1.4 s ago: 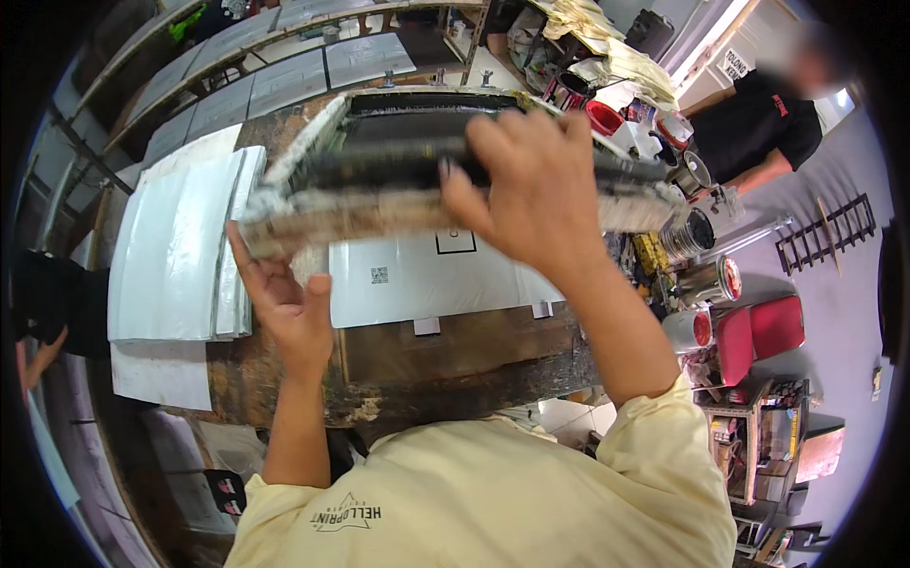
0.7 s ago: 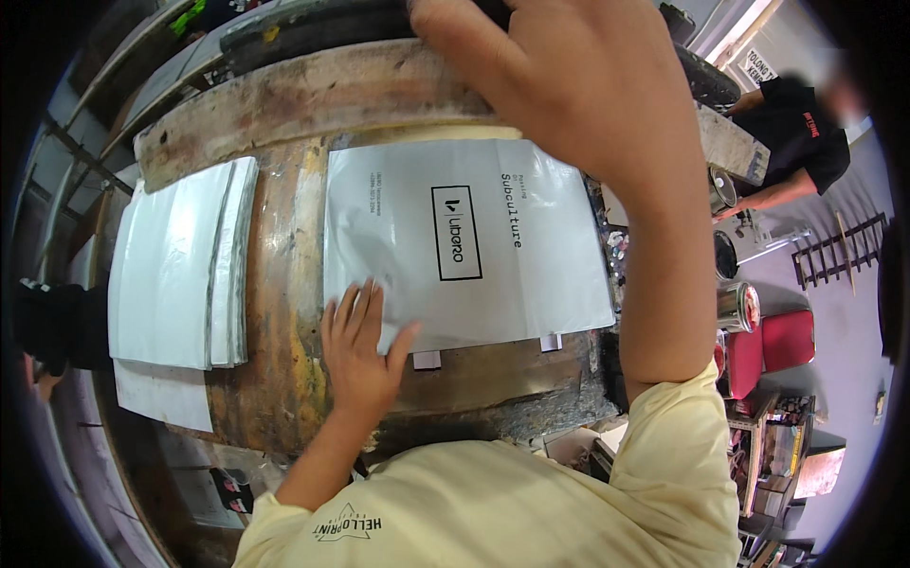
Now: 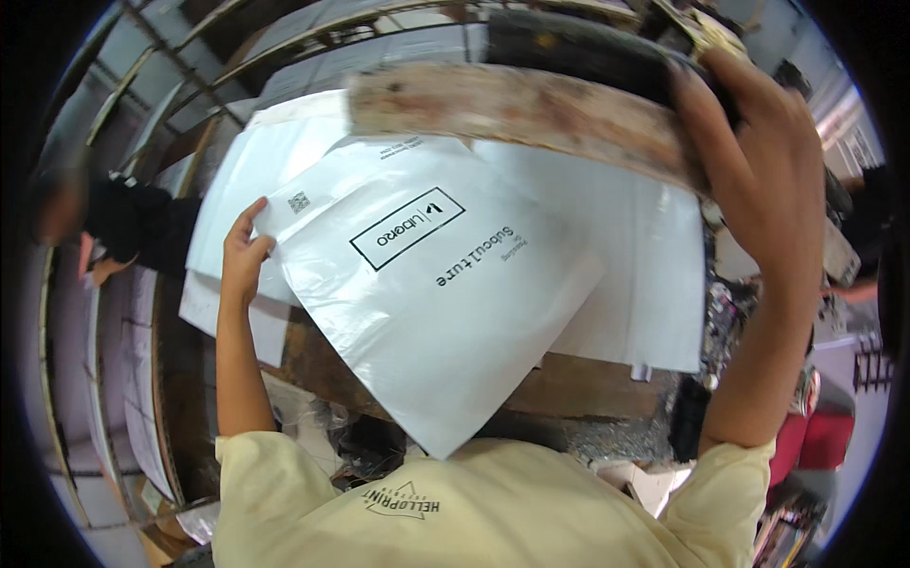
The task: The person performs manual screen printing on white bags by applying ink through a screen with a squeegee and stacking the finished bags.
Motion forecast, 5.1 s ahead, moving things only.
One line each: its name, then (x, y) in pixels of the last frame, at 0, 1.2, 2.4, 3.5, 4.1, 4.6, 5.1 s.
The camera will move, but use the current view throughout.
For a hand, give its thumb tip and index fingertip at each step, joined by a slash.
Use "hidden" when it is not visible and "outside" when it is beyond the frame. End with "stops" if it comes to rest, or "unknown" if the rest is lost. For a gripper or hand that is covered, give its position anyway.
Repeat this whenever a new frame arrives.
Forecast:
wooden screen printing frame: (569, 114) (573, 243) (571, 240) (623, 134) (600, 103) (563, 146) (580, 220)
black squeegee: (647, 71) (564, 344) (585, 294) (674, 90) (655, 58) (634, 95) (626, 234)
white plastic bag: (434, 270) (325, 234) (325, 234) (325, 234) hidden hidden hidden
white plastic bag: (633, 277) hidden hidden (581, 263) (540, 246) (351, 225) (314, 224)
left hand: (268, 239)/(264, 201) (467, 373)/(432, 307) (476, 367)/(428, 304) (512, 374)/(471, 316) (375, 260)/(368, 228) (221, 214)/(218, 190) (433, 312)/(388, 203)
right hand: (657, 57)/(683, 56) (549, 368)/(559, 338) (565, 303)/(584, 286) (680, 79)/(717, 123) (674, 52)/(690, 53) (685, 112)/(705, 96) (629, 245)/(652, 170)

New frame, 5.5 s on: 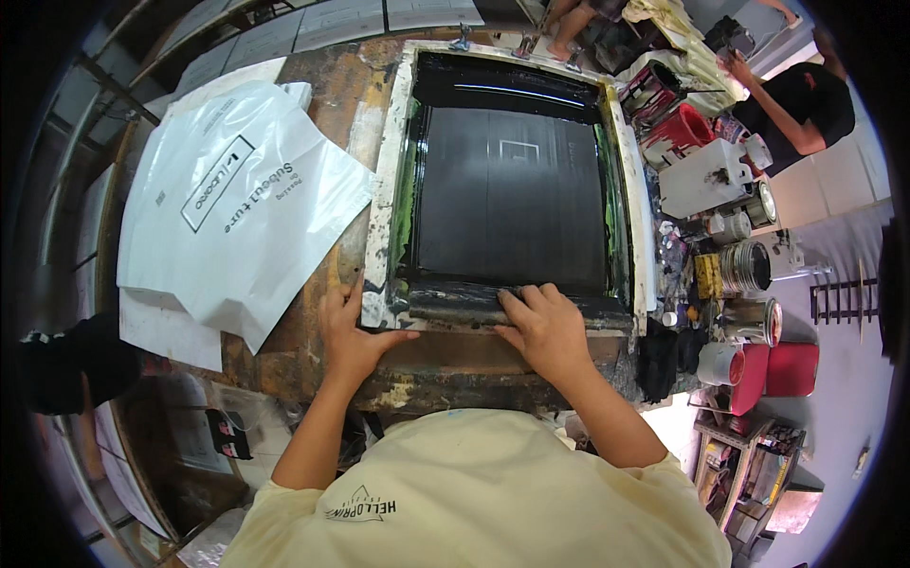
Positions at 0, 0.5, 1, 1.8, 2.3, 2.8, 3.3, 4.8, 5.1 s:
wooden screen printing frame: (509, 192) (507, 192) (507, 189) (560, 161) (542, 15) (618, 14) (588, 100) (509, 203) (512, 199)
black squeegee: (519, 305) (515, 113) (521, 104) (605, 172) outside (807, 94) (642, 56) (524, 87) (517, 144)
white plastic bag: (502, 275) (502, 275) (502, 275) (502, 275) (502, 275) (547, 198) (584, 233) stops
left hand: (406, 336)/(367, 283) (403, 352)/(363, 293) (415, 347)/(352, 287) (363, 249)/(294, 183) (455, 336)/(400, 286) (452, 264)/(414, 232) (351, 230)/(288, 133) (407, 362)/(350, 303) (403, 344)/(352, 300)
right hand: (502, 330)/(504, 296) (491, 120)/(503, 107) (496, 106)/(510, 97) (574, 174)/(604, 145) outside outside (610, 25)/(640, 11) (496, 87)/(505, 77) (493, 144)/(512, 134)

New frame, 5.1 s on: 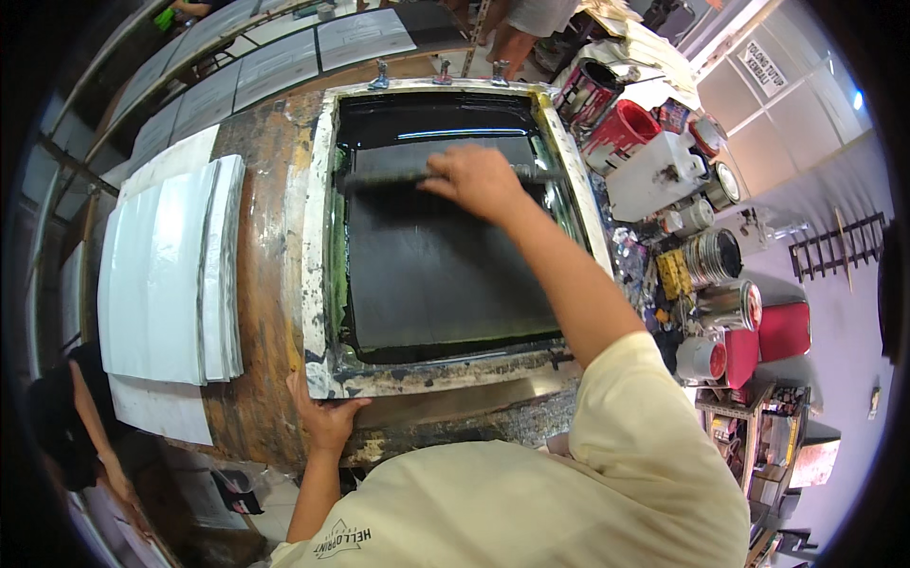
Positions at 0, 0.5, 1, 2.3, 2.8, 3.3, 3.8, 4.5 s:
wooden screen printing frame: (452, 239) (465, 236) (421, 123) (395, 125) (445, 239) (450, 233) (441, 236) (443, 239)
black squeegee: (448, 182) (514, 310) (465, 40) (499, 56) (485, 348) (450, 206) (450, 120) (474, 335)
white plastic bag: (481, 318) (481, 318) (464, 246) (203, 313) (172, 317) stops
left hand: (369, 401)/(315, 365) (306, 350)/(258, 312) (421, 388)/(360, 345) (102, 295)/(71, 281) (374, 388)/(324, 338) (375, 408)/(325, 363) (385, 410)/(310, 350) (377, 383)/(316, 332)
right hand: (423, 187)/(441, 172) (468, 319)/(498, 286) outside/(512, 30) (501, 44)/outside (464, 370)/(467, 342) (435, 224)/(436, 198) (425, 123)/(441, 111) (453, 341)/(474, 323)

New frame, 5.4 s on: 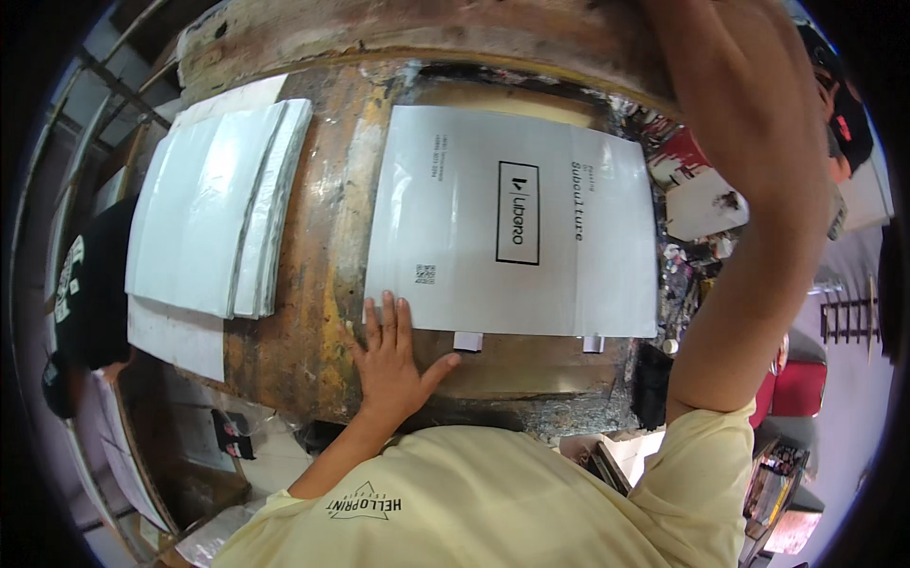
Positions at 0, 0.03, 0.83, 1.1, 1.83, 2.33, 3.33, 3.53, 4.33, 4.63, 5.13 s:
wooden screen printing frame: (469, 28) (461, 32) (514, 47) (500, 53) (541, 100) (516, 214) (508, 205) (505, 206) (532, 191) (482, 114) (500, 66)
black squeegee: hidden hidden outside outside (626, 42) (527, 329) (525, 109) (527, 142) (607, 173) (601, 45) (610, 4)
white plastic bag: (515, 223) (515, 223) (526, 234) (438, 231) (242, 216) (153, 226) (153, 226) (153, 226) (153, 226) (153, 226) hidden
white plastic bag: hidden hidden hidden (624, 299) (624, 299) (624, 299) (624, 299) (624, 299) (624, 299) (624, 299) (529, 228)
left hand: (454, 357)/(393, 302) (455, 357)/(395, 303) (421, 249)/(417, 219) (280, 269)/(272, 238) (155, 203)/(132, 182) (409, 345)/(362, 283) (407, 370)/(347, 294) (407, 362)/(352, 290) (401, 303)/(330, 228) (452, 356)/(392, 297) (423, 257)/(399, 219)
right hand: outside/(625, 5) outside/(625, 8) outside/(643, 8) outside/(645, 7) (643, 7)/(658, 35) (500, 339)/(512, 311) (498, 107)/(515, 99) (499, 148)/(518, 137) (579, 183)/(614, 156) (602, 46)/(639, 48) outside/(649, 23)

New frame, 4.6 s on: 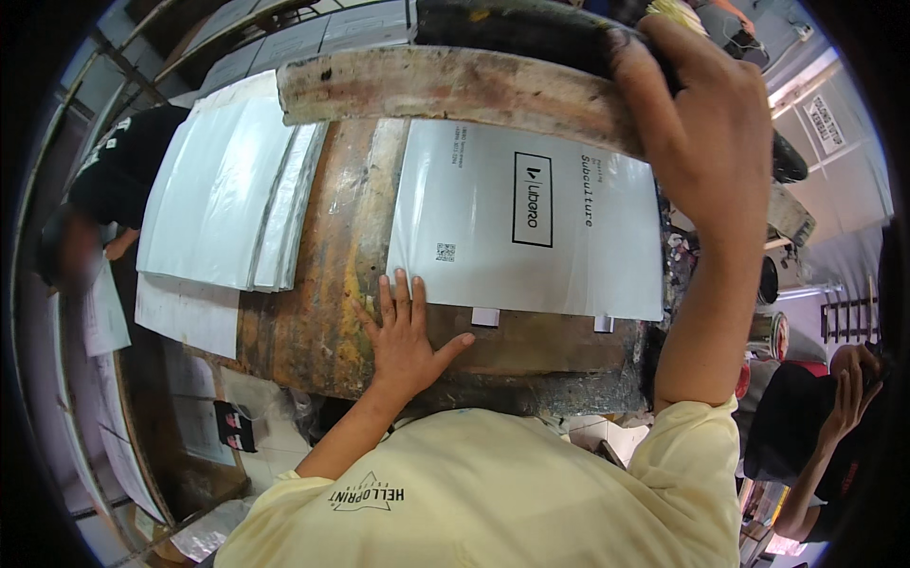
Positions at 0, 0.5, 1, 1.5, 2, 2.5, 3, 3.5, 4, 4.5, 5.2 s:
wooden screen printing frame: (519, 92) (537, 54) (524, 85) (496, 92) (528, 195) (521, 195) (523, 192) (521, 194) (532, 192) (547, 105) (574, 96)
black squeegee: (611, 43) (618, 12) (611, 43) (592, 59) (551, 290) (531, 232) (537, 109) (540, 121) (557, 286) (614, 71) (626, 56)
white plastic bag: (529, 220) (550, 198) (384, 238) (260, 210) (245, 209) stops
left hand: (467, 339)/(410, 281) (448, 234)/(427, 197) (206, 223)/(198, 189) (153, 167)/(128, 155) (431, 320)/(386, 252) (421, 340)/(383, 293) (422, 347)/(383, 291) (425, 343)/(372, 286) (419, 301)/(369, 249) (469, 334)/(414, 276) (462, 311)/(414, 275)
right hand: (613, 42)/(640, 46) outside/(647, 27) (619, 43)/(647, 37) (630, 75)/(656, 56) (525, 302)/(543, 279) (515, 251)/(518, 219) (514, 112)/(528, 107) (514, 126)/(528, 117) (536, 289)/(562, 271) (604, 71)/(642, 78) (595, 52)/(636, 64)

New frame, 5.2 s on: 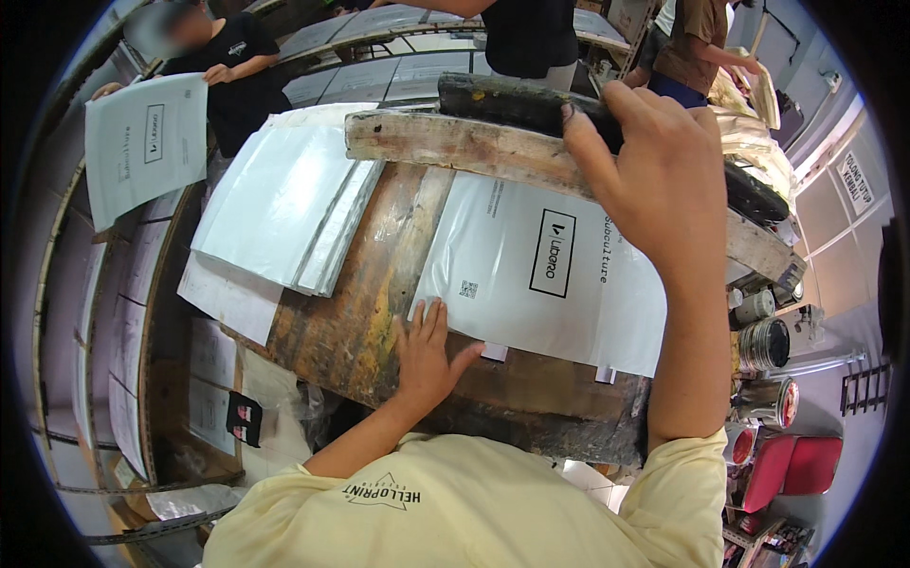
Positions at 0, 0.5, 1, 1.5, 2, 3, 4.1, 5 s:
wooden screen printing frame: (562, 156) (569, 151) (527, 147) (529, 151) (535, 191) (546, 253) (545, 226) (514, 106)
black squeegee: (604, 121) (618, 121) (600, 114) (608, 129) (593, 215) (562, 208) (570, 290) (583, 68)
white plastic bag: (543, 270) (550, 263) (401, 246) (302, 223) (285, 214) stops
white plastic bag: hidden hidden (526, 285) (526, 285) (526, 285) (526, 285) (526, 285) (545, 255)
left hand: (475, 343)/(439, 305) (439, 260)/(443, 242) (254, 189)/(260, 176) (198, 183)/(193, 173) (423, 269)/(398, 179) (434, 376)/(407, 324) (435, 298)/(398, 246) (464, 300)/(469, 277)
right hand: (575, 119)/(618, 127) (580, 106)/(615, 101) (607, 109)/(637, 109) (627, 135)/(652, 119) (583, 214)/(615, 144) (543, 219)/(552, 204) (547, 298)/(572, 283) (591, 64)/(629, 89)

